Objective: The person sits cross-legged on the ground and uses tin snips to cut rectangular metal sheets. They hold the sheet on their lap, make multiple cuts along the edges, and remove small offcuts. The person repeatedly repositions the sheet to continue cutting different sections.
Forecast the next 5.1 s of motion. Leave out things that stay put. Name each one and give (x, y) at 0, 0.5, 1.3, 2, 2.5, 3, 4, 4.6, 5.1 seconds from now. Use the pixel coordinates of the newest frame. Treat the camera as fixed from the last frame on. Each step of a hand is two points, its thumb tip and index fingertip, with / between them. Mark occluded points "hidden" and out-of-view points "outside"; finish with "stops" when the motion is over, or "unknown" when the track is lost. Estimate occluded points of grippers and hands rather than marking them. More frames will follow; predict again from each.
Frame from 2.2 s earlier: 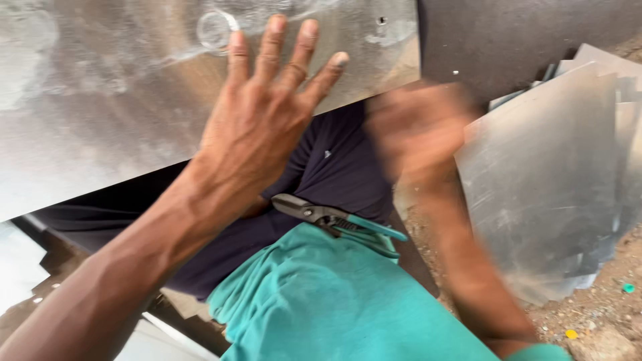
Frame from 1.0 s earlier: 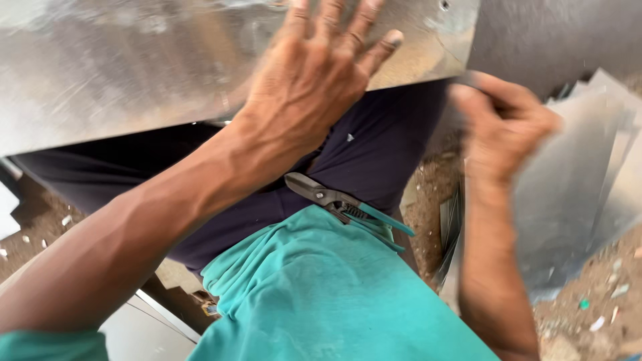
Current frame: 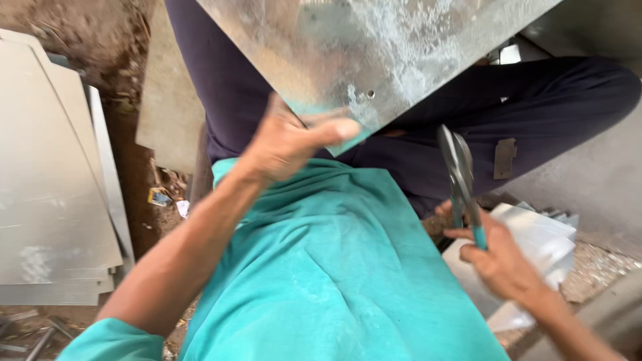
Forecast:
tin snips with teal handles: (461, 191) (415, 140) (475, 161) (470, 162) (493, 151) (500, 147) (487, 186) (512, 210) (544, 133)
large metal sheet with white stains: (366, 50) (325, 49) (486, 13) (463, 16) (457, 12) (452, 4) outside outside outside
left hand: (347, 122)/(336, 75) (327, 115)/(339, 102) (546, 85)/(538, 81) (518, 98)/(521, 86) (506, 106)/(506, 95) (512, 113)/(512, 104) (535, 84)/(534, 73) (531, 112)/(517, 81) (613, 86)/(605, 74)
right hand: (463, 247)/(446, 212) (443, 197)/(423, 180) (435, 220)/(426, 171) (433, 194)/(424, 173) (444, 186)/(438, 169) (449, 181)/(446, 160) (449, 225)/(446, 221) (460, 236)/(453, 223) (487, 168)/(488, 135)

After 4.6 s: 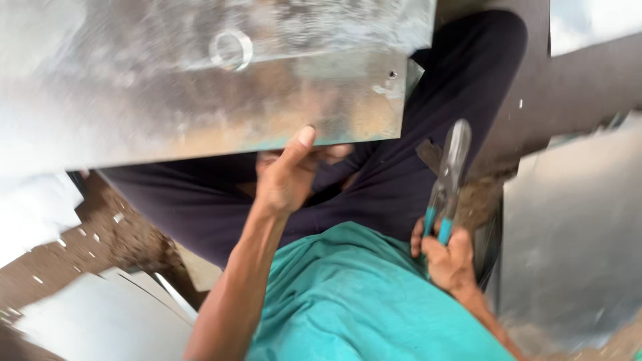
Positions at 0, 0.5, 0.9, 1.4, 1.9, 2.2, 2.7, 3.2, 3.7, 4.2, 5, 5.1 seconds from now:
tin snips with teal handles: (447, 189) (420, 111) (411, 99) (383, 208) (233, 207) (218, 201) (211, 203) (322, 206) (345, 164) (345, 158) (247, 278) (247, 278)
large metal sheet with white stains: (201, 72) outside outside (121, 123) (61, 215) (69, 212) (87, 201) (113, 176) (145, 95) (119, 103) (62, 1) outside
left hand: (330, 142)/(326, 111) (396, 64)/(398, 49) (393, 64)/(396, 50) (272, 137)/(279, 123) (190, 200)/(175, 178) (192, 197)/(178, 174) (202, 201)/(192, 176) (205, 206)/(210, 186) (319, 99)/(334, 84) (294, 93)/(300, 77) (29, 213)/(42, 220) (43, 206)/(53, 216)
right hand: (420, 238)/(410, 227) (363, 187)/(350, 157) (363, 181)/(349, 160) (398, 247)/(399, 240) (334, 220)/(317, 187) (321, 202)/(309, 184) (308, 203)/(316, 199) (390, 242)/(374, 228) (346, 225)/(333, 200) (358, 226)/(348, 216) (385, 122)/(388, 136) (415, 101)/(416, 116)

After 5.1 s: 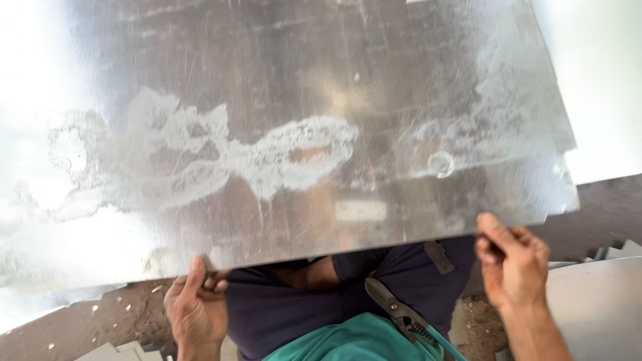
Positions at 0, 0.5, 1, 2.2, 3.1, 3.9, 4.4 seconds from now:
large metal sheet with white stains: (296, 135) (270, 83) (316, 89) (320, 107) (320, 107) (320, 107) hidden
large smooth shiny metal sheet: (600, 85) (600, 85) (600, 85) (608, 111) (617, 281) (383, 142) (307, 175)
left hand: (192, 266)/(200, 275) (224, 187)/(220, 193) (200, 110)/(167, 72) (521, 261)/(507, 223) outside (338, 286)/(310, 268) (190, 299)/(186, 307)
right hand: (493, 220)/(494, 230) (458, 114)/(483, 76) (438, 85)/(467, 36) outside (574, 325)/(567, 322) (545, 331)/(543, 330) (569, 241)/(569, 237)

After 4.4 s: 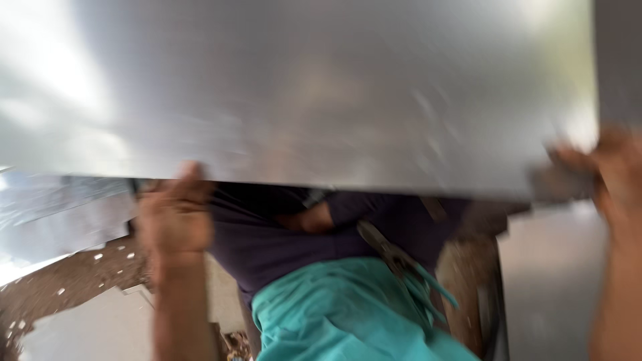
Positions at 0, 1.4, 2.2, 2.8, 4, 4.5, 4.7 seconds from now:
tin snips with teal handles: (403, 265) (403, 265) (403, 265) (408, 237) (360, 193) (376, 191) (402, 178)
large smooth shiny metal sheet: (301, 90) (348, 88) (347, 93) (334, 112) (232, 186) (240, 177) (249, 153)
left hand: (179, 172)/(176, 177) (394, 126)/(445, 98) (399, 127)/(448, 98) (420, 116)/(422, 108) (274, 218)/(287, 205) (250, 208)/(261, 197) (295, 181)/(305, 176)
right hand: (549, 152)/(551, 149) (530, 117)/(536, 114) (431, 140)/(439, 131) (441, 279)/(442, 246) (395, 225)/(374, 210) (407, 210)/(407, 208) (416, 218)/(402, 206)

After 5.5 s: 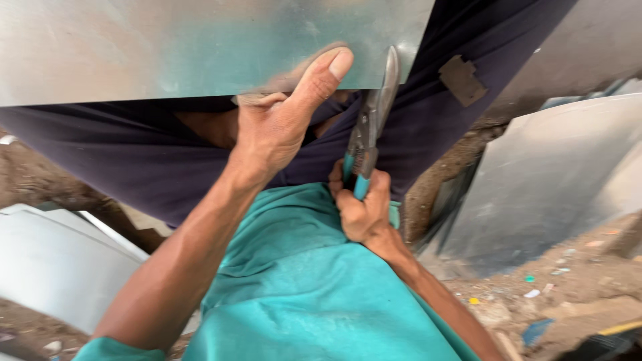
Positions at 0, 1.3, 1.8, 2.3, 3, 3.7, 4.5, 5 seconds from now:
tin snips with teal handles: (371, 130) (474, 104) (402, 101) (397, 118) (308, 127) (293, 120) (401, 159) (446, 147)
large smooth shiny metal sheet: (206, 45) outside outside (202, 3) (162, 83) (139, 89) (196, 63) (134, 58)
narrow rectangular metal offcut strip: hidden hidden hidden hidden (219, 89) (200, 100) (292, 37) (307, 109)
left hand: (339, 75)/(339, 55) (355, 62)/(361, 48) (422, 41)/(415, 29) (433, 46)/(423, 62) (195, 143)/(172, 105) (188, 157)/(175, 121) (324, 73)/(297, 49) (179, 93)/(206, 67)
right hand: (343, 196)/(335, 184) (413, 191)/(402, 137) (350, 181)/(339, 147) (353, 193)/(341, 168) (358, 178)/(336, 141) (349, 152)/(349, 145) (408, 210)/(406, 208) (438, 204)/(423, 196)

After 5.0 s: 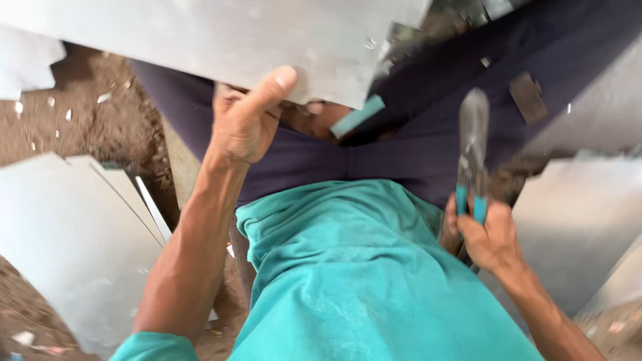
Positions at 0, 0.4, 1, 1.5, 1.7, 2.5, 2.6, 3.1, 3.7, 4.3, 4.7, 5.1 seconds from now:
tin snips with teal handles: (471, 165) (444, 123) (435, 129) (472, 125) (450, 118) (477, 116) (479, 111) (420, 115) (467, 139) (463, 174) (465, 176) (475, 174)
large smooth shiny metal sheet: (256, 38) (294, 1) (284, 2) outside outside outside outside outside outside outside (280, 3) (314, 7)
left hand: (286, 71)/(303, 57) (433, 50)/(428, 43) (417, 42)/(423, 36) (436, 36)/(439, 30) (451, 43)/(448, 39) (441, 32)/(438, 33) (444, 35)/(441, 36) (439, 49)/(440, 38) (489, 42)/(472, 49) (528, 58)/(509, 58) (486, 64)/(487, 51) (242, 45)/(267, 76)
right hand: (462, 215)/(447, 208) (411, 190)/(401, 164) (433, 200)/(420, 173) (480, 187)/(468, 181) (407, 196)/(398, 157) (489, 188)/(468, 162) (497, 177)/(478, 161) (378, 192)/(371, 159) (460, 194)/(462, 190) (449, 222)/(448, 216) (451, 222)/(449, 217) (463, 222)/(452, 211)

